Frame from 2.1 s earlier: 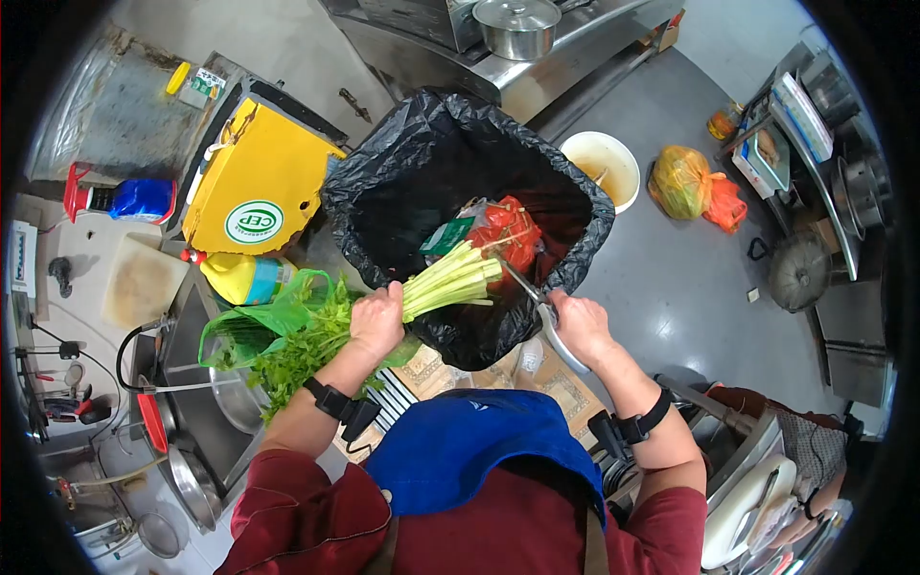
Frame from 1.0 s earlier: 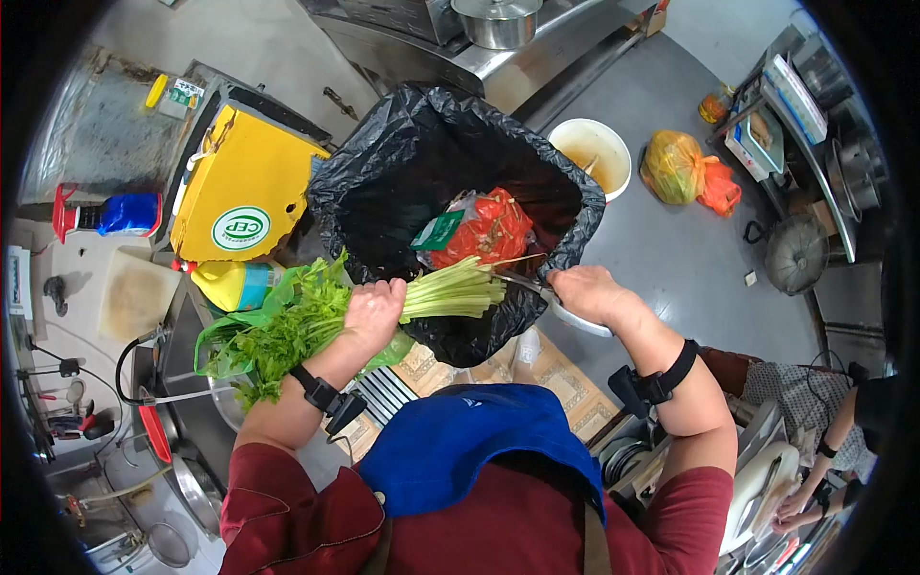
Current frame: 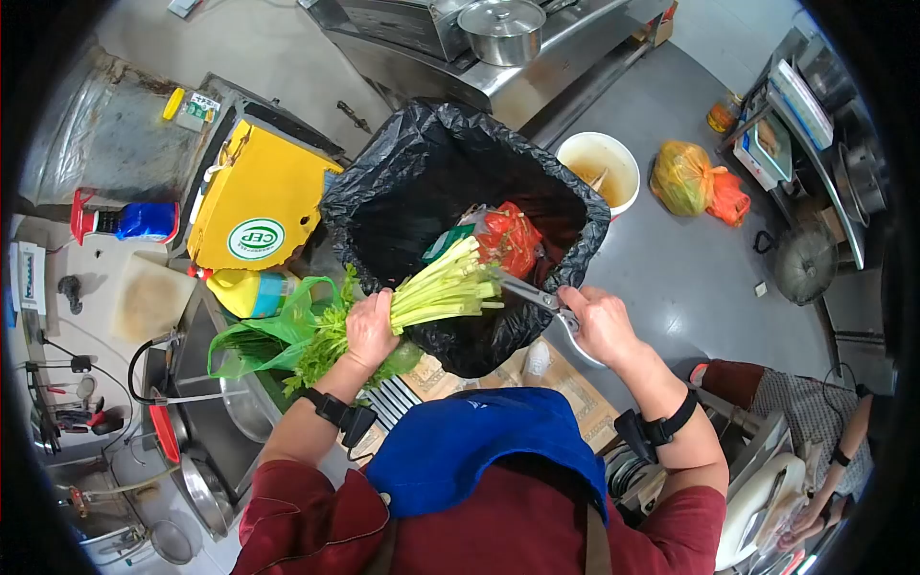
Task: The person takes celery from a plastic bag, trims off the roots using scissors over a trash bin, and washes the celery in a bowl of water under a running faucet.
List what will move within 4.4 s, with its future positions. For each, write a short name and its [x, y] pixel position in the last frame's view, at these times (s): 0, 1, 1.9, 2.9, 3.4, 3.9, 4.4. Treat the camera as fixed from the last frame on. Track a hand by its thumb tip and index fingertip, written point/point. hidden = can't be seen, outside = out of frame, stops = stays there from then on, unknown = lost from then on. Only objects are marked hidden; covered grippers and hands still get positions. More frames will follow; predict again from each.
bunch of celery: [385, 312] [411, 319] [412, 333] [372, 366] [364, 384] [305, 441] [256, 506]
metal scissors with grey handles: [553, 305] [539, 297] [586, 283] [537, 278] [483, 315] [440, 349] [347, 408]
left hand: [389, 321]/[391, 295] [423, 326]/[417, 301] [428, 356]/[434, 325] [389, 376]/[369, 340] [383, 394]/[363, 365] [321, 445]/[306, 425] [264, 505]/[257, 494]
right hand: [574, 319]/[566, 300] [553, 307]/[555, 294] [597, 305]/[595, 280] [536, 306]/[539, 291] [491, 332]/[490, 315] [444, 366]/[444, 333] [351, 414]/[340, 398]

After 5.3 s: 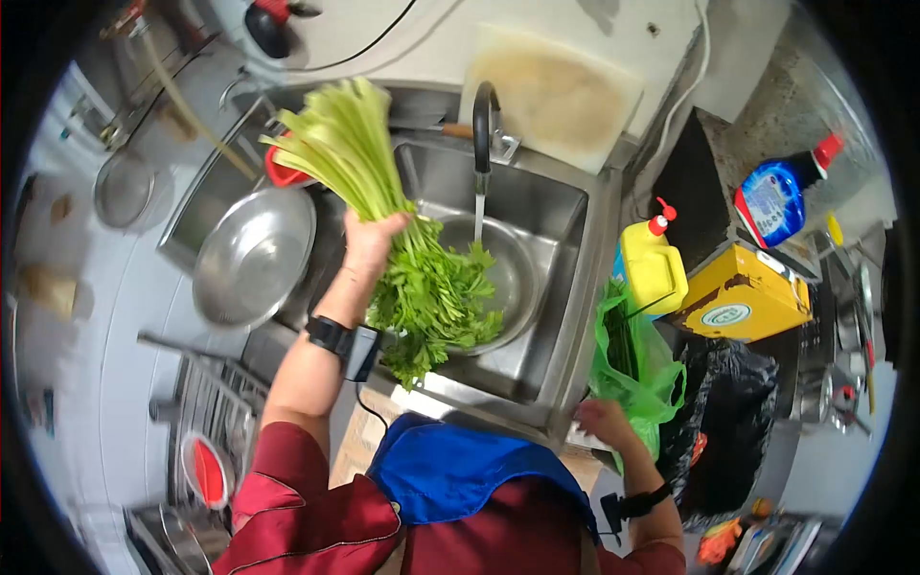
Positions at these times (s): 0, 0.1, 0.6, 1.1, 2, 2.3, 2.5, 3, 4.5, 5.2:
bunch of celery: [385, 230] [405, 222] [432, 228] [434, 246] [429, 269] [415, 280] [412, 287] [419, 285] [412, 271] [412, 271]
black flexible faucet spout: [483, 115] [483, 115] [483, 115] [483, 115] [483, 115] [483, 115] [483, 115] [483, 115] [475, 110] [495, 84]
left hand: [406, 216]/[398, 199] [428, 217]/[421, 201] [450, 243]/[452, 216] [448, 262]/[454, 250] [432, 293]/[454, 270] [417, 287]/[431, 263] [400, 336]/[415, 315] [420, 347]/[432, 323] [483, 95]/[483, 74] [495, 79]/[497, 72]
right hand: [577, 417]/[576, 411] [566, 376]/[569, 365] [517, 190]/[518, 175] [488, 302]/[495, 308] [473, 255]/[467, 261] [480, 314]/[486, 320] [469, 320]/[470, 321] [513, 321]/[519, 324] [453, 152]/[461, 152] [473, 104]/[476, 108]

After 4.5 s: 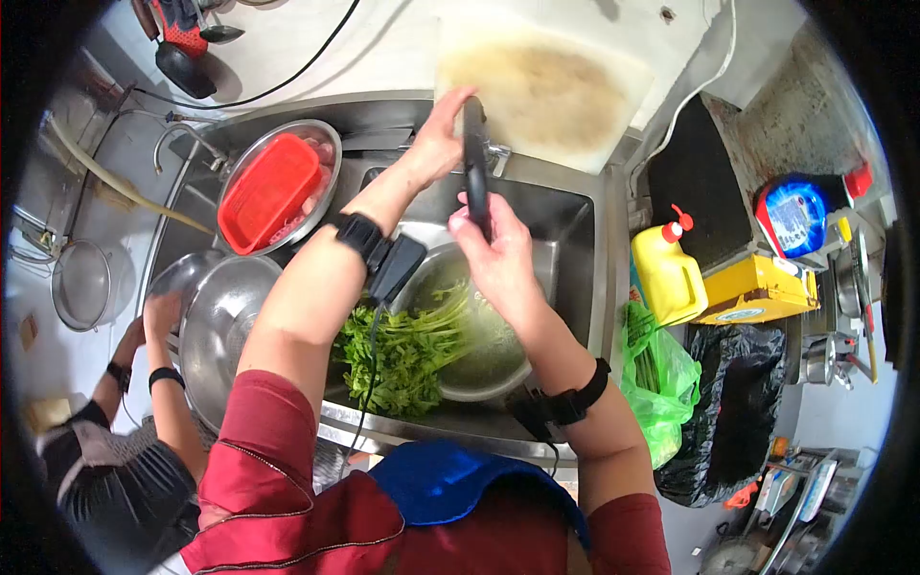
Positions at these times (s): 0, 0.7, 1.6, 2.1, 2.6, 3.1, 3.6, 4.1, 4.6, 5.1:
bunch of celery: [420, 338] [420, 338] [448, 349] [458, 351] [470, 340] [462, 357] [455, 340] [450, 355] [463, 355] [476, 362]
black flexible faucet spout: [474, 151] [491, 106] [474, 167] stops
left hand: [473, 117]/[469, 86] [480, 87]/[480, 76] [464, 337]/[439, 340] [445, 335]/[440, 335] [462, 340]/[449, 310] [447, 343]/[447, 339] [453, 311]/[451, 313] [433, 337]/[444, 327] [481, 324]/[471, 325] [434, 223]/[454, 220]
right hand: [456, 220]/[464, 214] [473, 145]/[477, 152] [458, 322]/[460, 345] [469, 342]/[478, 343] [492, 322]/[509, 315] [494, 326]/[510, 318] [468, 316]/[469, 320] [469, 329]/[474, 329] [478, 343]/[486, 342] [500, 350]/[501, 341]

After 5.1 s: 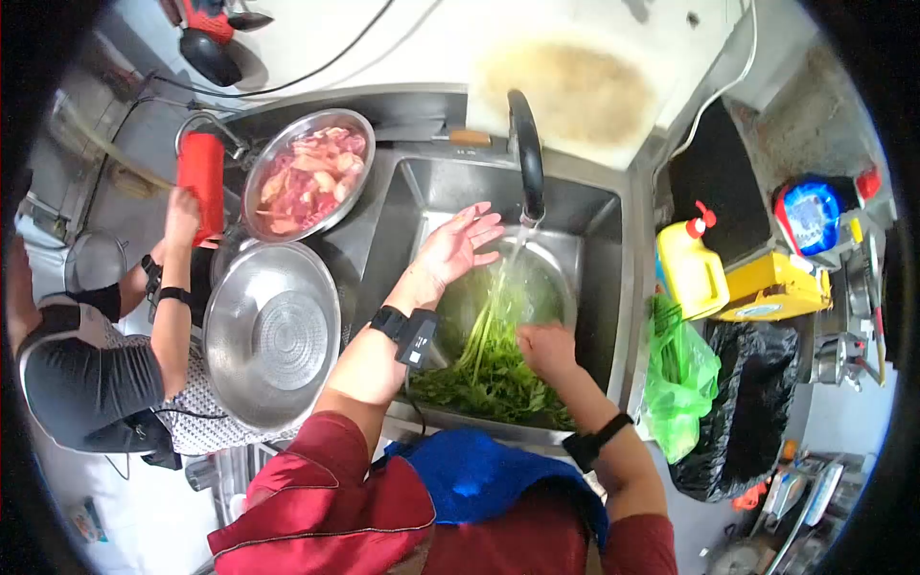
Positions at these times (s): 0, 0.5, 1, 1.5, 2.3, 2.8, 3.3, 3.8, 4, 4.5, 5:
bunch of celery: [489, 348] [489, 348] [489, 348] [489, 348] [489, 348] [489, 348] [489, 348] [517, 333] [500, 329] [487, 336] [498, 325]
left hand: [474, 213]/[491, 211] [480, 307]/[473, 292] [475, 313]/[477, 297] [502, 276]/[502, 272] [499, 255]/[501, 251] [515, 285]/[516, 276] [489, 316]/[493, 305] [480, 313]/[473, 310] [477, 286]/[460, 299] [468, 309]/[456, 308] [490, 298]/[480, 300]
right hand: [532, 340]/[533, 331] [458, 365]/[460, 344] [424, 377]/[430, 366] [438, 370]/[438, 367] [447, 392]/[438, 397] [472, 357]/[477, 348] [437, 362]/[440, 358] [477, 334]/[477, 330] [514, 304]/[528, 310] [500, 332]/[505, 335] [512, 315]/[522, 315]

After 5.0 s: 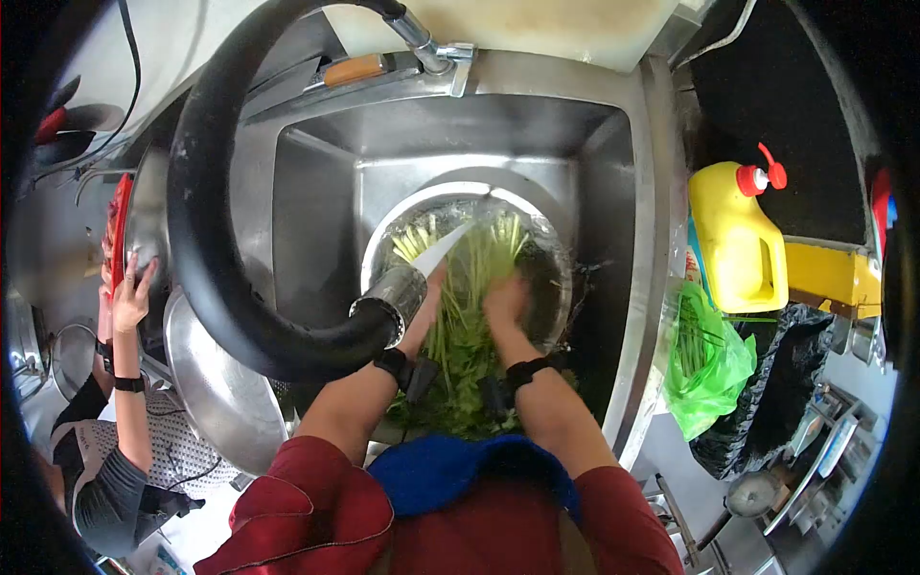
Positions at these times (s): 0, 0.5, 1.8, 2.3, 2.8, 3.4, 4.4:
bunch of celery: [463, 316] [468, 314] outside [426, 387] [337, 548] [428, 573] hidden
left hand: [453, 271]/[443, 269] [461, 298]/[437, 274] [431, 202]/[448, 178] [473, 312]/[465, 283] [473, 334]/[462, 297] outside [488, 363]/[467, 310]
right hand: [489, 280]/[504, 276] [484, 298]/[502, 265] [429, 250]/[433, 210] [467, 306]/[474, 285] [462, 336]/[474, 297] [431, 571]/outside [474, 350]/[481, 306]

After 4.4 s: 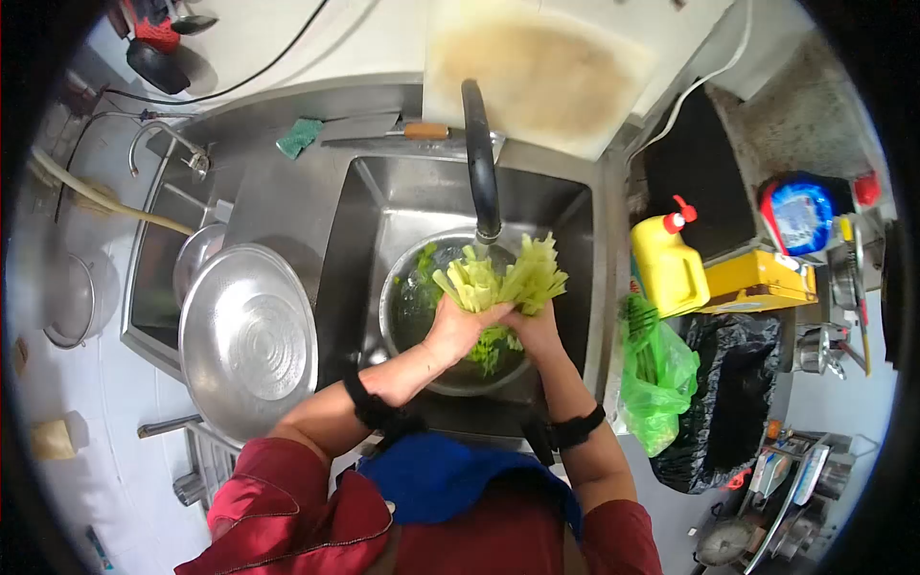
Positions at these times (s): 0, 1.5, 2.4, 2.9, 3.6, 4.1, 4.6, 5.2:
bunch of celery: [499, 292] [466, 307] [468, 314] [459, 312] [457, 307] [460, 308] [451, 302] [475, 273]
left hand: [509, 305]/[495, 276] [470, 264]/[476, 266] [470, 272]/[469, 265] [460, 269]/[466, 265] [450, 261]/[459, 258] [428, 262]/[448, 263] [472, 272]/[460, 257] [460, 203]/[472, 209]
right hand: [494, 310]/[499, 283] [459, 315]/[458, 301] [472, 315]/[470, 304] [470, 317]/[455, 301] [461, 288]/[465, 284] [478, 294]/[472, 289] [446, 310]/[465, 292] [478, 282]/[471, 266]

